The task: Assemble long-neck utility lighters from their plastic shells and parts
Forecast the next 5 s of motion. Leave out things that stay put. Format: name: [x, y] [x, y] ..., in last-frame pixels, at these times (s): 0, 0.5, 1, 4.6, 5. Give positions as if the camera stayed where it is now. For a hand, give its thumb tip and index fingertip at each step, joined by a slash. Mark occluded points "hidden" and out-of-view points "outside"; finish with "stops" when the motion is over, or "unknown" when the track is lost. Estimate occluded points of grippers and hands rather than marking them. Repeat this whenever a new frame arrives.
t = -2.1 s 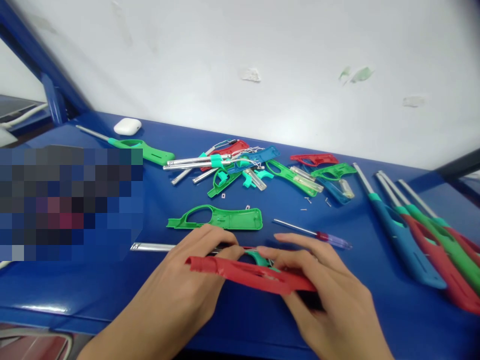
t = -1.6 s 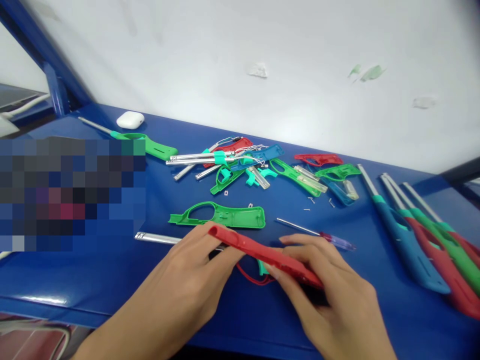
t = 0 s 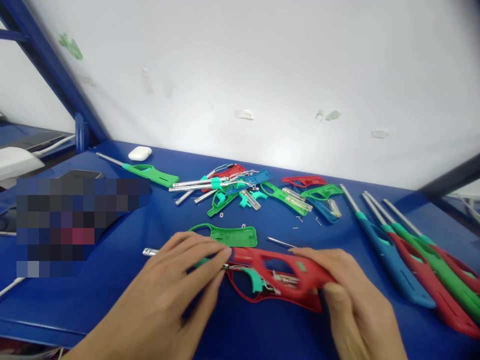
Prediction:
red lighter shell cover: [283, 272] [277, 282] [274, 284] [293, 313] [287, 308]
red long-neck lighter body: [244, 279] [239, 277] [237, 278] [256, 303] [251, 297]
left hand: [226, 275]/[234, 241] [221, 261]/[236, 262] [211, 260]/[238, 266] [240, 304]/[244, 299] [232, 293]/[248, 275]
right hand: [323, 274]/[295, 255] [284, 299]/[286, 264] [283, 294]/[280, 265] unknown

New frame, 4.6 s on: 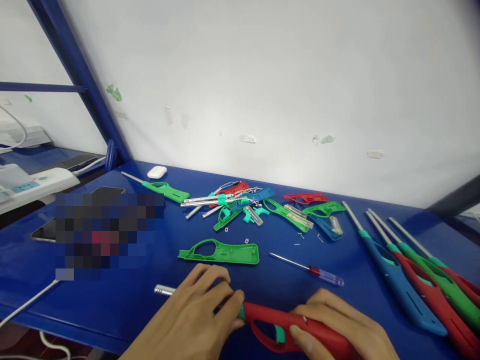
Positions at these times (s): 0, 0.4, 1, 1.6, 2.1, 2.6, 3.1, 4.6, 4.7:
red lighter shell cover: [294, 329] [288, 323] [283, 319] [286, 319] [291, 322] [286, 325] hidden hidden hidden
red long-neck lighter body: [259, 320] [254, 313] [246, 304] [251, 309] [257, 319] [267, 309] hidden [292, 307] [292, 307]
purple-handled screwdriver: [313, 270] [313, 270] [313, 270] [313, 270] [313, 270] [313, 270] [316, 267] [305, 226] [301, 224]
left hand: [242, 311]/[246, 310] [235, 301]/[250, 286] [248, 242]/[242, 228] [250, 238]/[247, 241] [267, 287]/[271, 274] unknown

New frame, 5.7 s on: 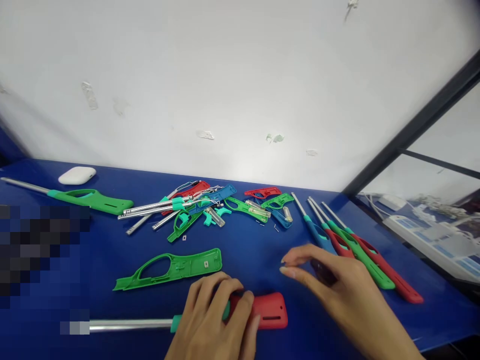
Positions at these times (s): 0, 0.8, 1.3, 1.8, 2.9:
red long-neck lighter body: [257, 310] [235, 310] stops
purple-handled screwdriver: [321, 270] [296, 301] [287, 305] [304, 302] [291, 306]
tiny silver screw: [284, 264] hidden hidden [281, 306] hidden
left hand: [243, 311]/[253, 295] [258, 321]/[252, 297] [268, 332]/[253, 298] [263, 327]/[252, 296] [247, 312]/[251, 291]
right hand: [282, 267]/[284, 271] [289, 294]/[267, 271] [284, 300]/[257, 277] [288, 288]/[273, 273] [286, 298]/[262, 279]

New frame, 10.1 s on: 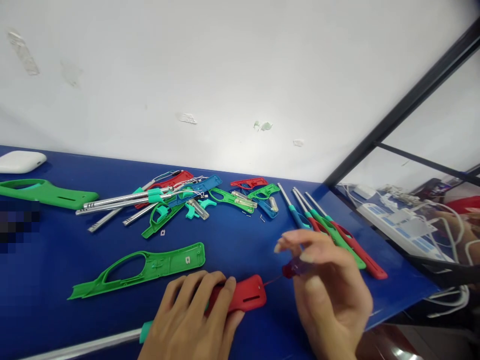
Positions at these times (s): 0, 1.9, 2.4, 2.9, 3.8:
purple-handled screwdriver: [290, 270] hidden hidden [288, 296] [313, 270]
left hand: [227, 304]/[234, 284] [231, 309]/[238, 287] [236, 311]/[241, 291] [231, 315]/[243, 283] [228, 316]/[240, 287]

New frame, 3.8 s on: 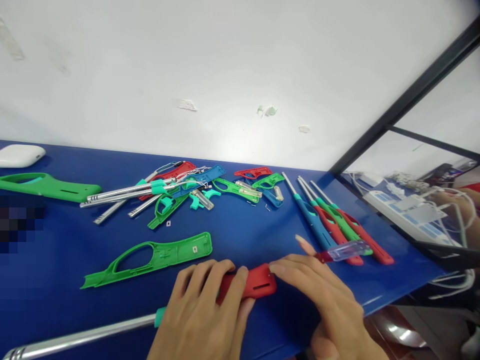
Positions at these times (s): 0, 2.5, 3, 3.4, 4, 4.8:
red long-neck lighter body: [225, 288] [222, 301] [203, 305] [197, 303] stops
purple-handled screwdriver: [324, 257] [330, 247] [319, 259] [315, 267] [313, 264] [309, 264]
left hand: [236, 301]/[247, 274] [315, 247]/[353, 202] [268, 270]/[291, 247] [271, 280]/[277, 275] [263, 280]/[274, 276] [253, 279]/[267, 276]

